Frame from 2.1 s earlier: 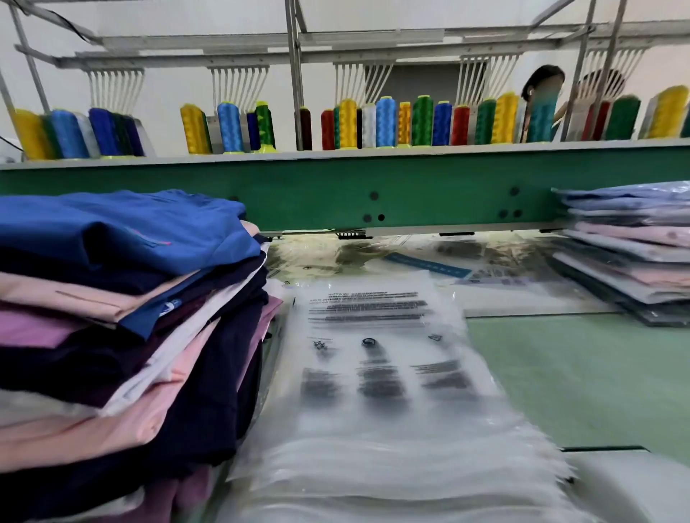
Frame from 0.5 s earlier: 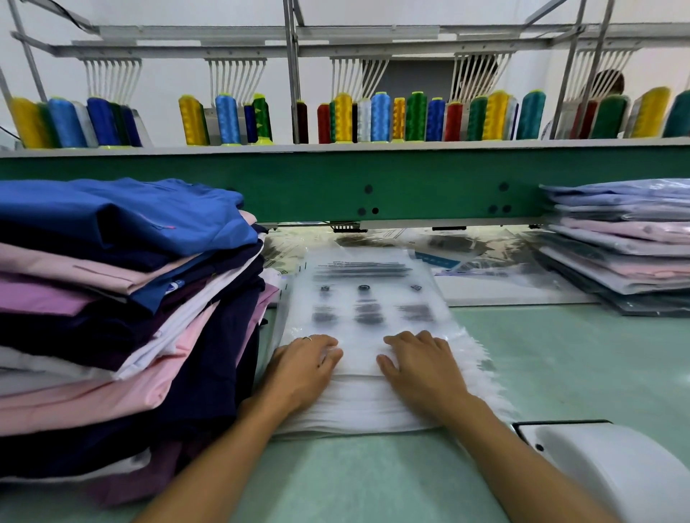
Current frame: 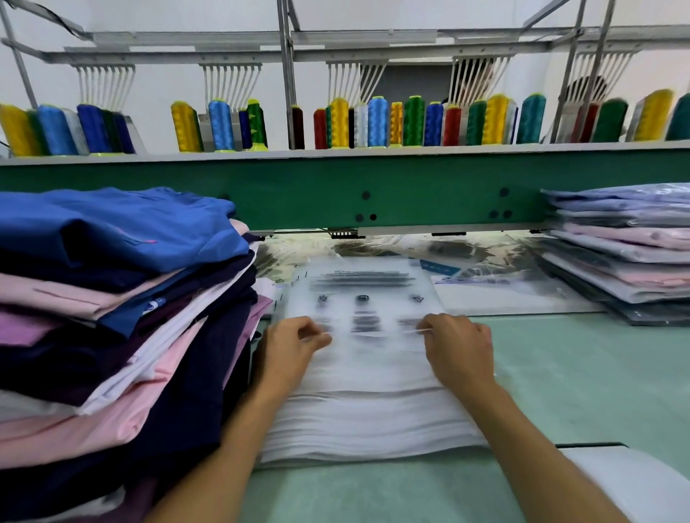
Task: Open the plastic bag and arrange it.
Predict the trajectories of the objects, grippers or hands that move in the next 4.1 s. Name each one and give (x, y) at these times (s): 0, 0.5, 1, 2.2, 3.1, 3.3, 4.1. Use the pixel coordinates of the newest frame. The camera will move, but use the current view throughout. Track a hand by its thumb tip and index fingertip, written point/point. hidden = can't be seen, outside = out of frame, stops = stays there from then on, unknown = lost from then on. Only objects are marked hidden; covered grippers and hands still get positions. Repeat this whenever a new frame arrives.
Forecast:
left hand: (324, 338)/(319, 341) (386, 327)/(385, 323) (423, 323)/(414, 324) (312, 335)/(308, 326) (303, 329)/(317, 330) (304, 330)/(321, 328) (283, 343)/(318, 315)
right hand: (438, 327)/(426, 324) (435, 322)/(434, 323) (434, 328)/(429, 333) (461, 322)/(455, 326) (413, 340)/(395, 336) (422, 342)/(392, 322) (443, 338)/(434, 319)

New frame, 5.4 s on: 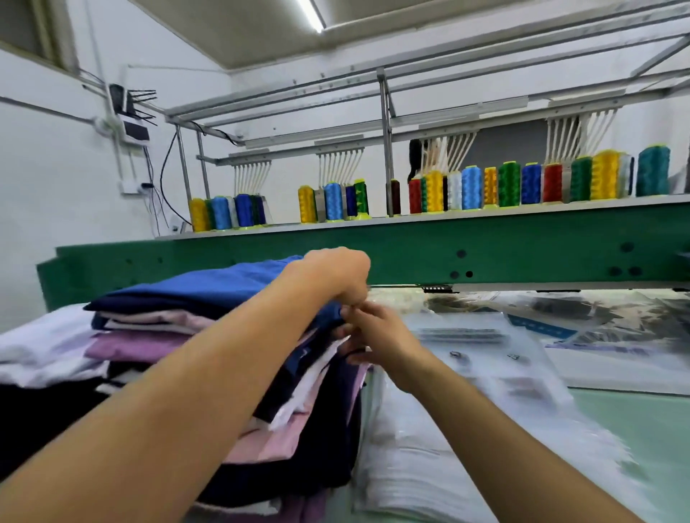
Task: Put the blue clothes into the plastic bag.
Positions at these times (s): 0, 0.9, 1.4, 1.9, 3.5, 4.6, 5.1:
blue garment: (226, 286) (277, 259) (264, 280) (269, 282) (293, 281) (348, 276) (479, 325)
left hand: (352, 292)/(356, 280) (268, 230)/(260, 245) (160, 278)/(206, 270) (149, 260)/(185, 263) (270, 216)/(292, 207) (344, 232)/(344, 232) (448, 303)/(458, 290)
right hand: (342, 312)/(338, 315) (304, 252)/(288, 267) (321, 283)/(316, 265) (328, 293)/(316, 270) (331, 265)/(317, 269) (372, 245)/(364, 252) (479, 314)/(477, 318)

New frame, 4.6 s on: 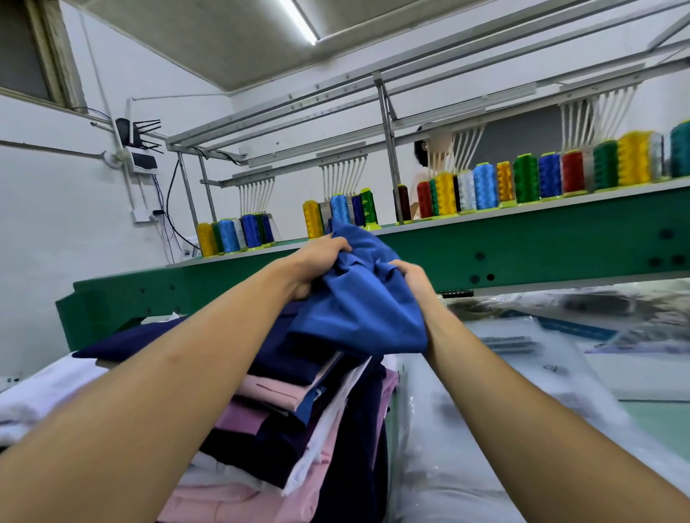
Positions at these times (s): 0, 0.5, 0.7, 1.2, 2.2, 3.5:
clear plastic zip bag: (523, 372) (523, 372) (523, 372) (507, 401) (514, 390) (494, 373)
blue garment: (361, 297) (513, 343) (554, 375) (622, 416) (549, 430) (579, 455)
left hand: (352, 251)/(352, 252) (474, 320)/(484, 306) (502, 360)/(496, 350) (474, 409)/(485, 411) (474, 352)/(489, 342) (520, 422)/(514, 382)
right hand: (384, 263)/(375, 272) (510, 330)/(508, 335) (563, 368)/(582, 360) (623, 398)/(642, 389) (570, 413)/(507, 378) (570, 408)/(551, 410)

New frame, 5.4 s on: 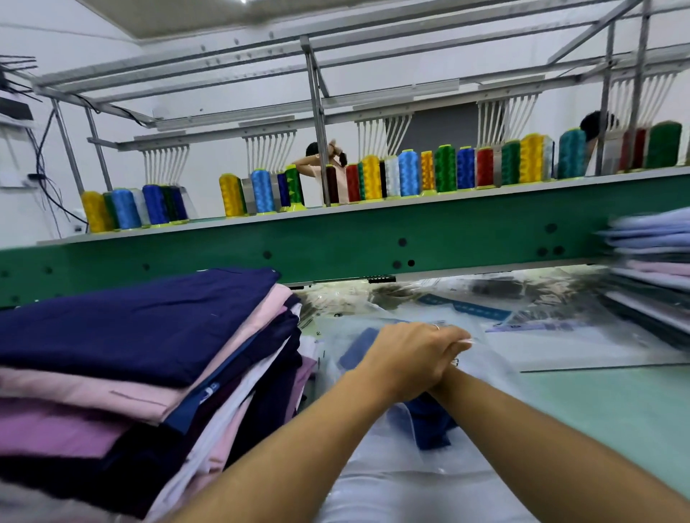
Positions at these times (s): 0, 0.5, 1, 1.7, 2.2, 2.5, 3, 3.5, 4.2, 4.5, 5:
blue garment: hidden hidden (426, 397) (442, 391) (426, 389) (407, 376) (408, 370) (410, 371) (408, 377) (408, 379) (406, 373)
left hand: (465, 341)/(467, 332) (457, 332)/(460, 329) (447, 331)/(447, 330) (451, 339)/(450, 335) (452, 352)/(451, 348) (450, 363)/(443, 359) (428, 405)/(428, 366) (440, 434)/(440, 390) (386, 432)/(379, 405) (379, 445)/(371, 432) (403, 389)/(382, 369)

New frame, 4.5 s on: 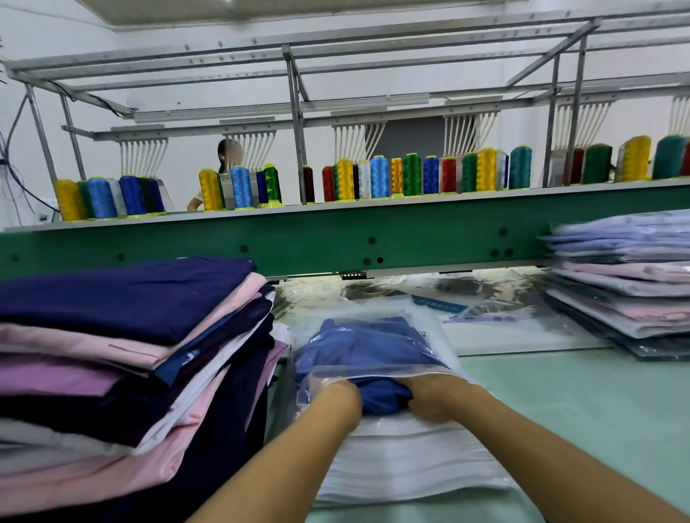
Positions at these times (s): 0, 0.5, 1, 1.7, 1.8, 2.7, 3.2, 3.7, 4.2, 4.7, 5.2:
clear plastic zip bag: (372, 361) (368, 358) (366, 360) (369, 358) (366, 357) (364, 363) (364, 352) (367, 370) (375, 367) (373, 377) (377, 380)
blue garment: (369, 358) (368, 353) (368, 355) (368, 355) (366, 355) (366, 363) (363, 355) (367, 370) (375, 369) (374, 381) (377, 384)
left hand: (340, 414)/(335, 405) (365, 368)/(348, 352) (356, 353)/(326, 329) (371, 355)/(335, 331) (373, 360)/(345, 335) (350, 402)/(360, 355) (302, 381)/(319, 375) (308, 438)/(309, 431) (339, 354)/(336, 342) (352, 338)/(344, 322) (361, 339)/(339, 328)
right hand: (412, 400)/(393, 382) (380, 403)/(376, 390) (394, 396)/(384, 369) (394, 399)/(384, 371) (397, 396)/(381, 368) (437, 397)/(425, 377) (452, 370)/(446, 374) (442, 408)/(437, 418) (397, 347)/(399, 345) (357, 340)/(363, 321) (373, 335)/(391, 320)

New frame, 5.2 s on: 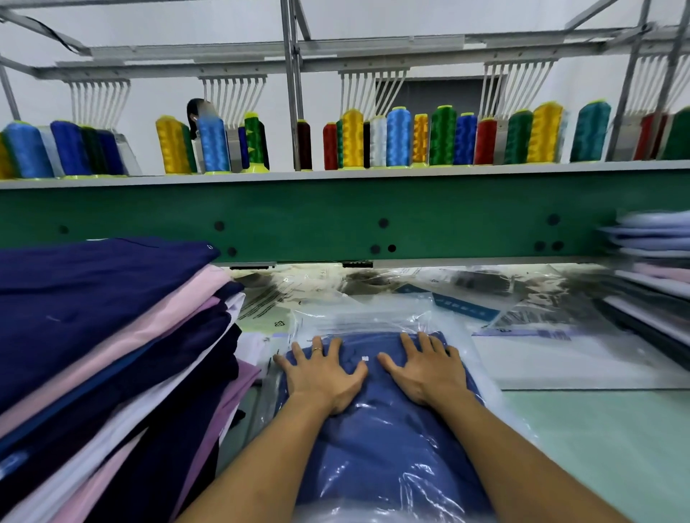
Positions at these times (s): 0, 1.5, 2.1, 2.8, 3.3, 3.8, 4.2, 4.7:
clear plastic zip bag: (383, 415) (382, 421) (391, 429) (406, 453) (410, 445) (404, 433) (379, 418) (383, 410)
blue garment: (383, 421) (382, 421) (391, 429) (412, 453) (415, 446) (408, 434) (379, 422) (383, 413)
left hand: (365, 360)/(336, 338) (306, 428)/(288, 412) (297, 410)/(290, 404) (326, 433)/(308, 432) (330, 431)/(311, 440) (306, 411)/(280, 428) (282, 399)/(267, 419) (266, 397)/(247, 413)
right hand: (381, 353)/(404, 330) (406, 443)/(432, 413) (399, 433)/(403, 407) (318, 475)/(322, 450) (339, 449)/(350, 454) (365, 445)/(377, 459) (428, 432)/(439, 441) (492, 413)/(504, 426)

